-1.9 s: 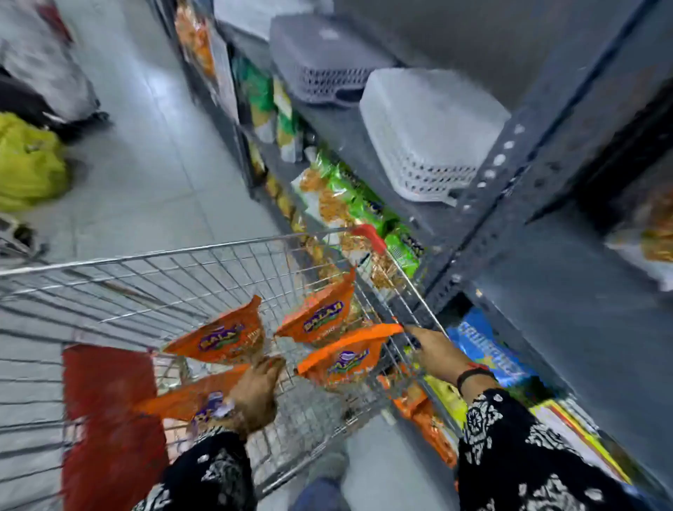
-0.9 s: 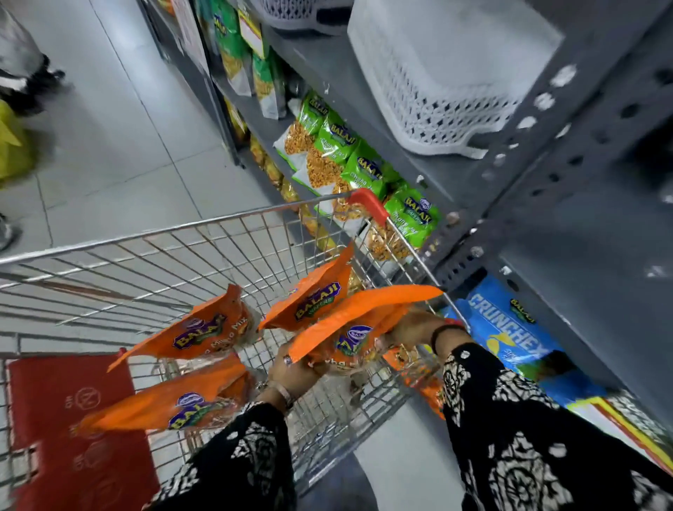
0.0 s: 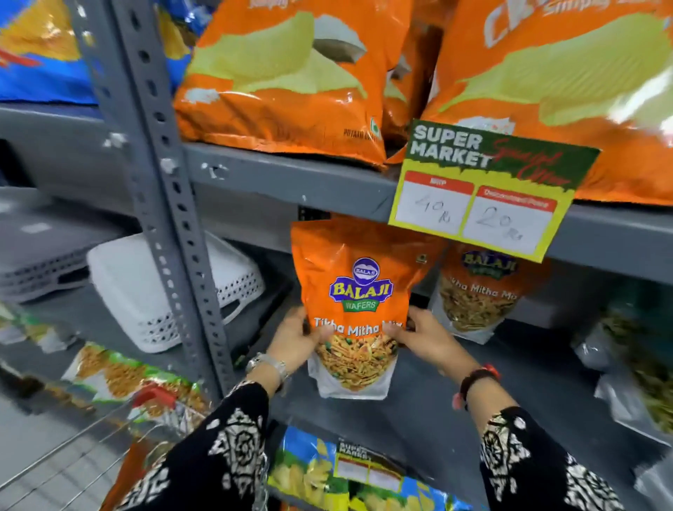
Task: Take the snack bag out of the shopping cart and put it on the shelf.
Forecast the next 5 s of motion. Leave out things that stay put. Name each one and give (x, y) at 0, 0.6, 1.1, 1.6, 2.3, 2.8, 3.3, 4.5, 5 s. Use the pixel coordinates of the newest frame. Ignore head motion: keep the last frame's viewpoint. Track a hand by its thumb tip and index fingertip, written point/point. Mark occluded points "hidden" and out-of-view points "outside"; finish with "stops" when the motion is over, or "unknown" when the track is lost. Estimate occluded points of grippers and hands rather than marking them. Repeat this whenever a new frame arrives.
orange Balaji snack bag: (360, 306) (379, 273) (372, 271) stops
orange Balaji snack bag: outside outside outside outside (122, 484) (288, 381) (504, 314) hidden hidden
left hand: (340, 322)/(330, 307) (350, 291)/(340, 269) outside/(162, 496) outside outside (282, 433)/(253, 388) (472, 321)/(442, 300) outside outside
right hand: (377, 319)/(379, 311) (395, 290)/(403, 288) (238, 455)/(234, 442) outside/(165, 472) (157, 499)/(159, 470) (310, 429)/(321, 391) (510, 342)/(525, 323) outside outside

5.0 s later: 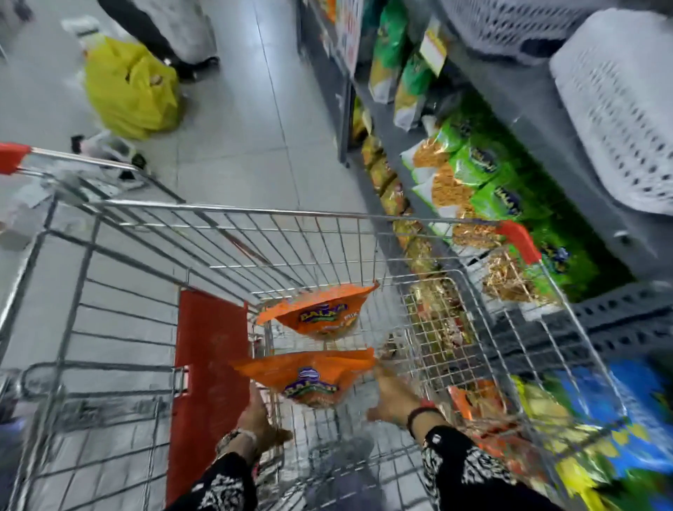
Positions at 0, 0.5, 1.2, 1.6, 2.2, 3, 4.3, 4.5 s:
orange Balaji snack bag: (308, 377) (325, 356) outside hidden hidden hidden hidden hidden
left hand: (294, 429)/(263, 384) (321, 389)/(301, 356) outside outside outside (337, 362)/(284, 333) outside unknown
right hand: (360, 409)/(361, 355) (353, 378)/(352, 361) outside unknown

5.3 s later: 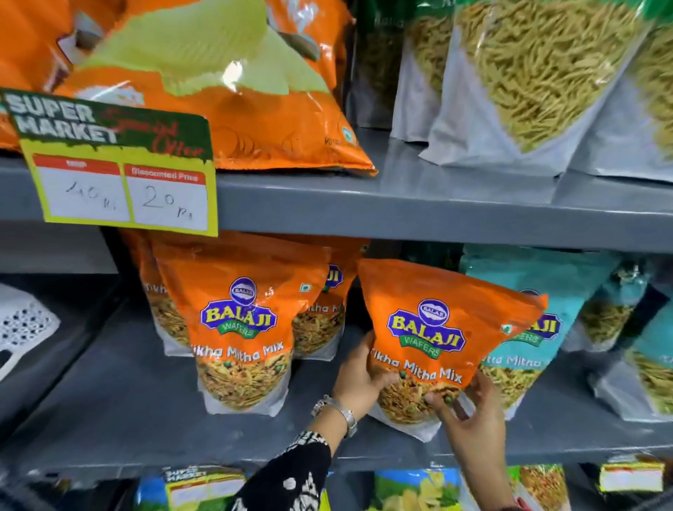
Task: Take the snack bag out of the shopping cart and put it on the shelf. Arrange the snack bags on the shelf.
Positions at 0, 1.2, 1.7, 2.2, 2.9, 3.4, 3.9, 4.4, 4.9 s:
orange Balaji snack bag: (156, 295) (187, 260) (162, 263) (151, 263) (173, 301) stops
orange Balaji snack bag: (240, 321) (240, 321) (240, 321) (240, 321) (242, 320) (155, 320) (107, 314) (101, 315) (83, 322)
orange Balaji snack bag: (426, 339) (441, 346) stops
left hand: (398, 371)/(379, 328) (176, 316)/(163, 294) (146, 319)/(130, 292) (144, 322)/(118, 293) (228, 390)/(207, 336) (153, 393)/(139, 349) (106, 404)/(82, 358) (96, 401)/(49, 361) (268, 340)/(238, 300)
right hand: (421, 393)/(457, 367) (180, 321)/(234, 304) (168, 340)/(217, 308) (160, 337)/(203, 308) (239, 403)/(289, 353) (165, 404)/(196, 350) (130, 411)/(154, 357) (126, 413)/(166, 354) (312, 345)/(346, 315)

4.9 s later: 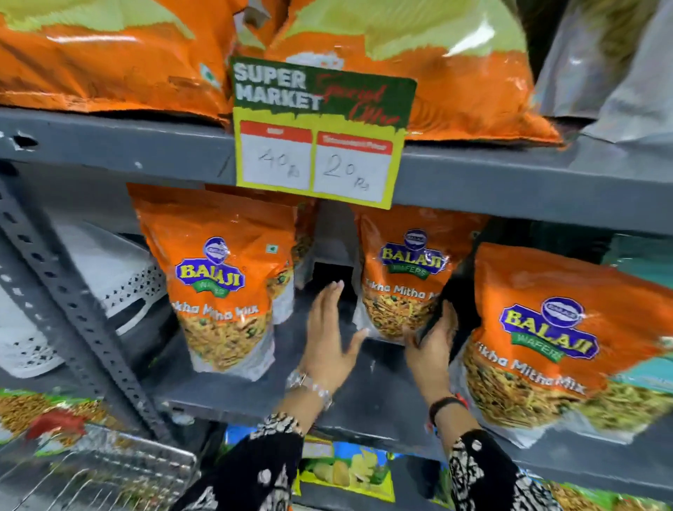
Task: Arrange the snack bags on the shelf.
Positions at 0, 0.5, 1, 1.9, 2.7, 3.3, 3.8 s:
orange Balaji snack bag: (408, 272) (399, 270) (389, 267) (484, 267) stops
orange Balaji snack bag: (549, 339) (549, 339) (549, 339) (515, 336) (393, 311) (380, 308) (376, 306)
left hand: (374, 318)/(344, 276) (375, 306)/(356, 282) (368, 308)/(343, 281) (498, 386)/(459, 319) (401, 379)/(361, 326) (365, 378)/(348, 328) (361, 376)/(343, 327)
right hand: (406, 329)/(443, 303) (391, 317)/(427, 292) (387, 322)/(418, 296) (549, 417)/(591, 403) (410, 386)/(433, 350) (387, 389)/(413, 348) (385, 388)/(409, 347)

